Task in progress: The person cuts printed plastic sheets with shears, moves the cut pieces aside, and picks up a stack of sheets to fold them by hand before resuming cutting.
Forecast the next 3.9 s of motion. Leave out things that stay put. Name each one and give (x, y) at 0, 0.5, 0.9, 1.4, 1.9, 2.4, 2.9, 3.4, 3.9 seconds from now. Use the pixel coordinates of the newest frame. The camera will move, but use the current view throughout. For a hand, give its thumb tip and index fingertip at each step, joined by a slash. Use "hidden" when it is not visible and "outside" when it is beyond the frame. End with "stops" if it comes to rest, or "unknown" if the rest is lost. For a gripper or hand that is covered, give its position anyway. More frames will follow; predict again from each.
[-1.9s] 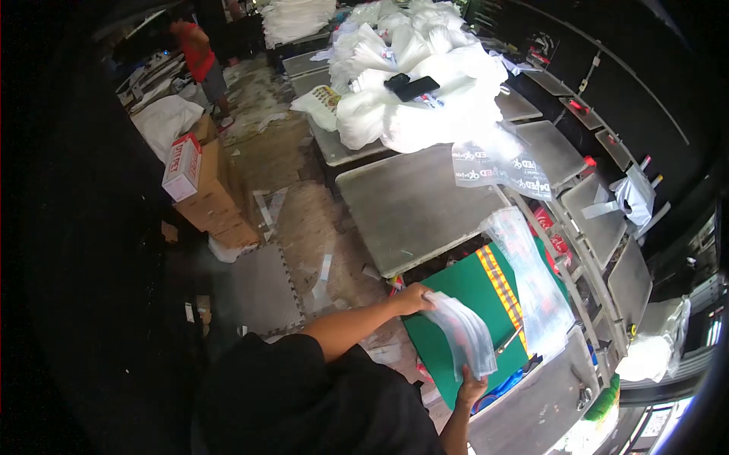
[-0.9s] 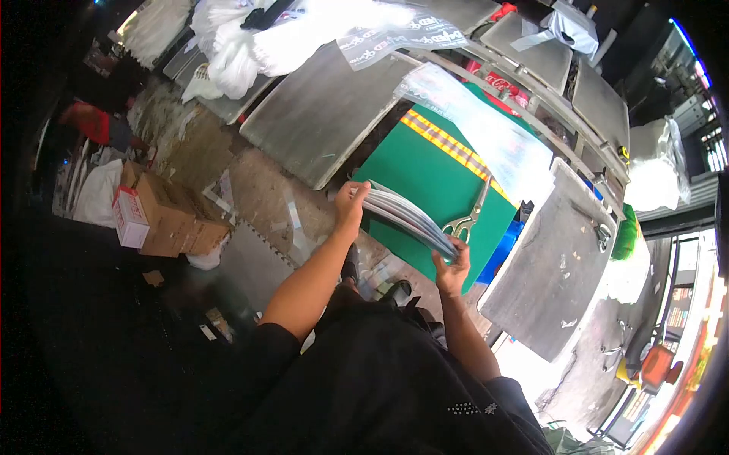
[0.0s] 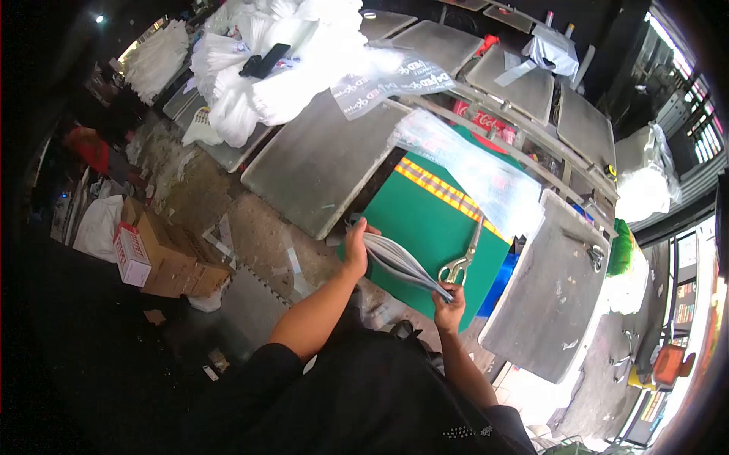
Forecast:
stack of short printed plastic sheets: (401, 260) (399, 241) (348, 206) (325, 202) (337, 195) stops
large metal shears: (467, 257) (467, 257) (467, 257) (467, 257) (471, 247) (474, 263) (450, 305) (423, 288) (424, 274)
printed translucent plastic strip: hidden hidden hidden hidden hidden (474, 178) (450, 228) (428, 239) (425, 236)
left hand: (361, 218)/(373, 229) (377, 238)/(375, 210) (321, 195)/(322, 190) (300, 203)/(293, 192) (363, 173)/(358, 154) (442, 156)/(448, 154) (424, 240)/(429, 232) (412, 249)/(424, 223) (415, 250)/(423, 222)
right hand: (435, 290)/(441, 287) (432, 270)/(440, 262) (394, 219)/(404, 208) (358, 208)/(380, 196) (444, 259)/(455, 256) (462, 289)/(471, 287) (437, 325)/(441, 331) (417, 307)/(411, 316) (415, 284)/(414, 299)

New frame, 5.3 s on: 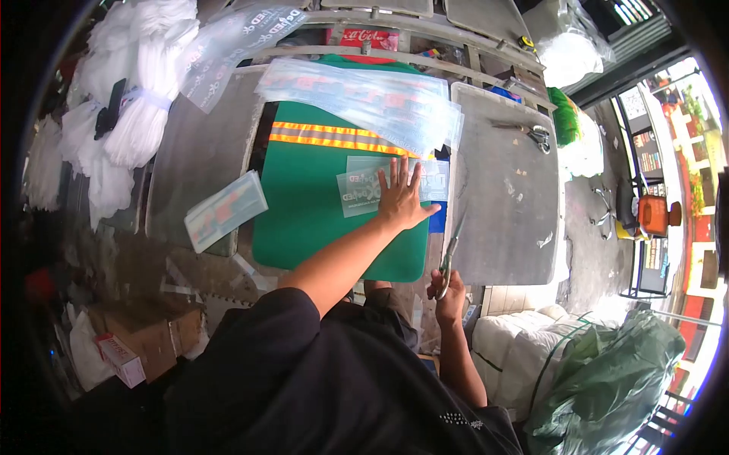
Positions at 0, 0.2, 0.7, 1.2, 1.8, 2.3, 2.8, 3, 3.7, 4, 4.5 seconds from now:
large metal shears: (450, 255) (445, 261) (385, 253) (378, 240) (409, 204) (443, 204) (426, 194) (404, 212) (361, 280) (348, 263) (350, 252)
printed translucent plastic strip: (390, 187) (379, 199) (305, 269) (205, 211) hidden hidden hidden hidden hidden hidden hidden
printed translucent plastic strip: hidden hidden hidden hidden hidden hidden (373, 102) (368, 107) (345, 208) stops
left hand: (431, 200)/(416, 160) (407, 226)/(392, 178) (289, 272)/(300, 251) (204, 225)/(199, 205) (318, 125)/(331, 78) (346, 115)/(351, 70) (352, 120)/(350, 96) (349, 124)/(350, 102) (332, 224)/(336, 200) (331, 224)/(330, 192) (332, 224)/(331, 191)
right hand: (435, 268)/(439, 277) (430, 274)/(434, 282) (377, 270)/(383, 276) (367, 261)/(375, 266) (398, 236)/(404, 239) (429, 234)/(436, 239) (411, 227)/(420, 234) (391, 244)/(401, 251) (363, 307)/(365, 310) (348, 284)/(352, 288) (346, 270)/(353, 279)

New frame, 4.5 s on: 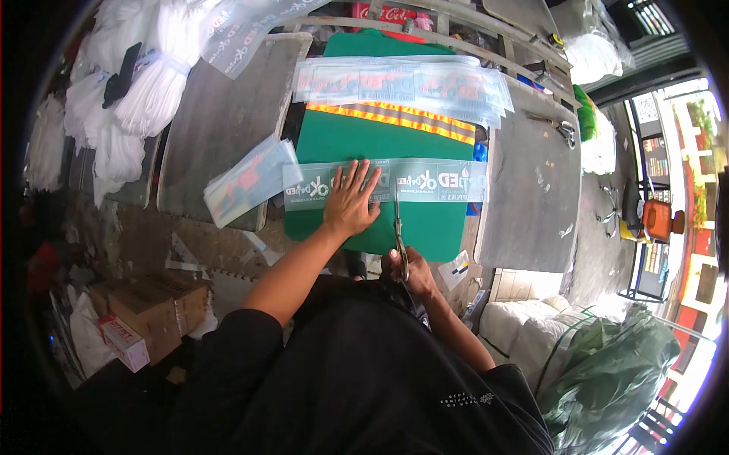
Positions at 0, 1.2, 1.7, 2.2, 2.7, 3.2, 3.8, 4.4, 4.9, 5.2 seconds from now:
large metal shears: (399, 230) (453, 213) (538, 223) (524, 204) (466, 159) (466, 174) (466, 220) (424, 268) (411, 238) (408, 219)
printed translucent plastic strip: (386, 182) (382, 180) (448, 184) (372, 165) (232, 183) hidden hidden hidden hidden hidden
printed translucent plastic strip: hidden hidden hidden hidden hidden hidden (410, 87) (396, 191) (386, 193) (384, 190)
left hand: (375, 200)/(377, 166) (399, 190)/(407, 160) (475, 206)/(477, 169) (348, 163)/(353, 158) (269, 177)/(242, 158) (381, 98)/(384, 67) (386, 98)/(380, 101) (368, 218)/(373, 196) (367, 216)/(368, 189) (366, 216)/(368, 188)
right hand: (391, 247)/(393, 258) (442, 230)/(446, 235) (528, 243)/(528, 250) (518, 228)/(519, 233) (460, 187)/(468, 194) (452, 202)/(461, 210) (450, 243)/(457, 250) (433, 287)/(425, 297) (409, 261)/(416, 264) (406, 239)/(411, 245)

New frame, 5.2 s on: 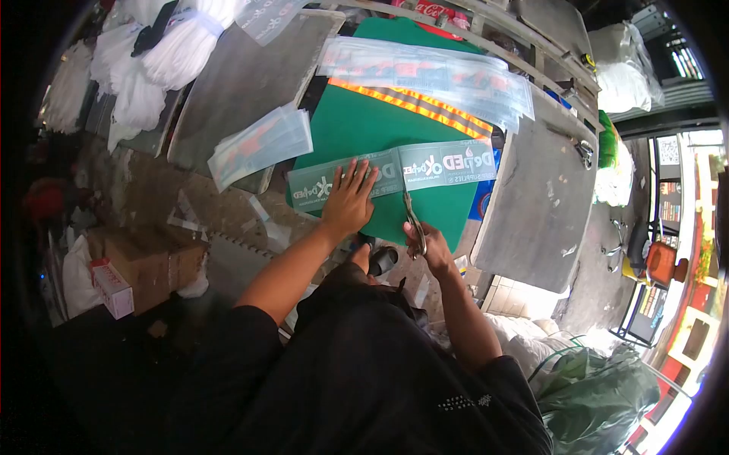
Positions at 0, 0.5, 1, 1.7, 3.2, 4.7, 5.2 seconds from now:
large metal shears: (409, 205) (408, 193) (515, 224) (514, 198) (471, 254) (419, 253) (418, 237)
printed translucent plastic strip: (391, 172) (356, 176) (448, 157) (368, 229) hidden hidden hidden
printed translucent plastic strip: hidden hidden hidden hidden (452, 85) (413, 195) (411, 193)
left hand: (368, 194)/(374, 167) (360, 190)/(367, 159) (468, 169)/(473, 141) (370, 241)/(381, 222) (407, 76)/(406, 74) (398, 214)/(397, 181) unknown
right hand: (403, 223)/(408, 232) (404, 211)/(411, 220) (503, 246)/(503, 253) (511, 221)/(513, 227) (465, 252)/(463, 258) (414, 273)/(412, 281) (409, 253)/(412, 265)

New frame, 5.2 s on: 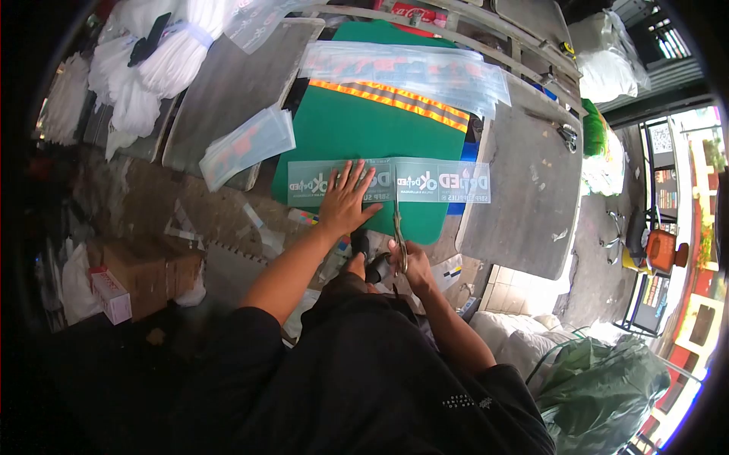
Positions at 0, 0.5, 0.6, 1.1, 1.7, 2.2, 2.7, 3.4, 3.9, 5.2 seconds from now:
large metal shears: (398, 223) (395, 204) (397, 202) (500, 222) (520, 213) (458, 164) (443, 157) (461, 188) (424, 245) (384, 226)
printed translucent plastic strip: (388, 180) (386, 178) (348, 181) (441, 175) (439, 176) (156, 153) hidden hidden hidden hidden
printed translucent plastic strip: hidden hidden hidden hidden hidden hidden hidden (407, 67) (378, 174) (370, 179)
right hand: (390, 239)/(395, 252) (385, 213)/(390, 225) (387, 213)/(395, 223) (489, 238)/(488, 246) (514, 231)/(517, 239) (453, 186)/(458, 196) (429, 174)/(434, 187) (446, 205)/(451, 218) (425, 271)/(429, 276) (374, 249)/(388, 258)

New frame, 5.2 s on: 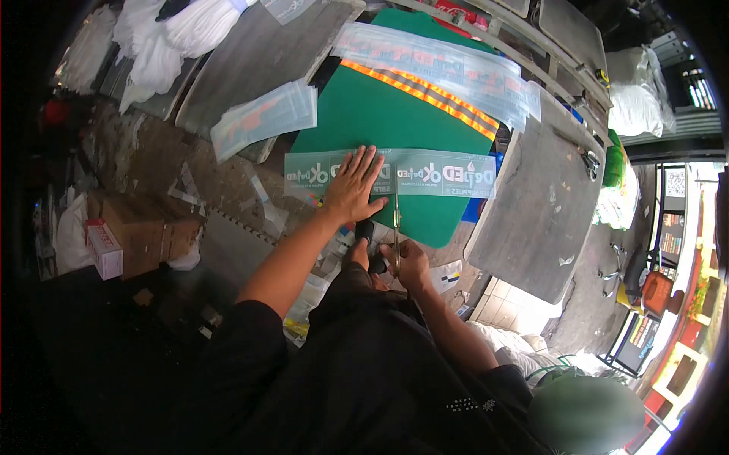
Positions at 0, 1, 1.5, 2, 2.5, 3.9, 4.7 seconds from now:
large metal shears: (396, 222) (406, 189) (526, 228) (533, 226) (487, 170) (469, 230) (424, 260)
printed translucent plastic strip: (390, 172) (340, 164) (450, 169) (403, 141) (182, 125) hidden hidden
printed translucent plastic strip: hidden hidden hidden hidden hidden (420, 118) (408, 185)
printed translucent plastic strip: hidden hidden hidden hidden hidden (433, 108) (407, 124)
left hand: (385, 198)/(380, 154) (367, 176)/(370, 142) (481, 184)/(489, 155) (405, 145)/(401, 139) (218, 107)/(205, 81) (371, 143)/(372, 136) (397, 220)/(394, 171)
right hand: (382, 244)/(394, 255) (398, 217)/(406, 224) (515, 248)/(511, 256) (526, 248)/(527, 256) (480, 194)/(483, 207) (459, 251)/(462, 259) (425, 286)/(424, 290)

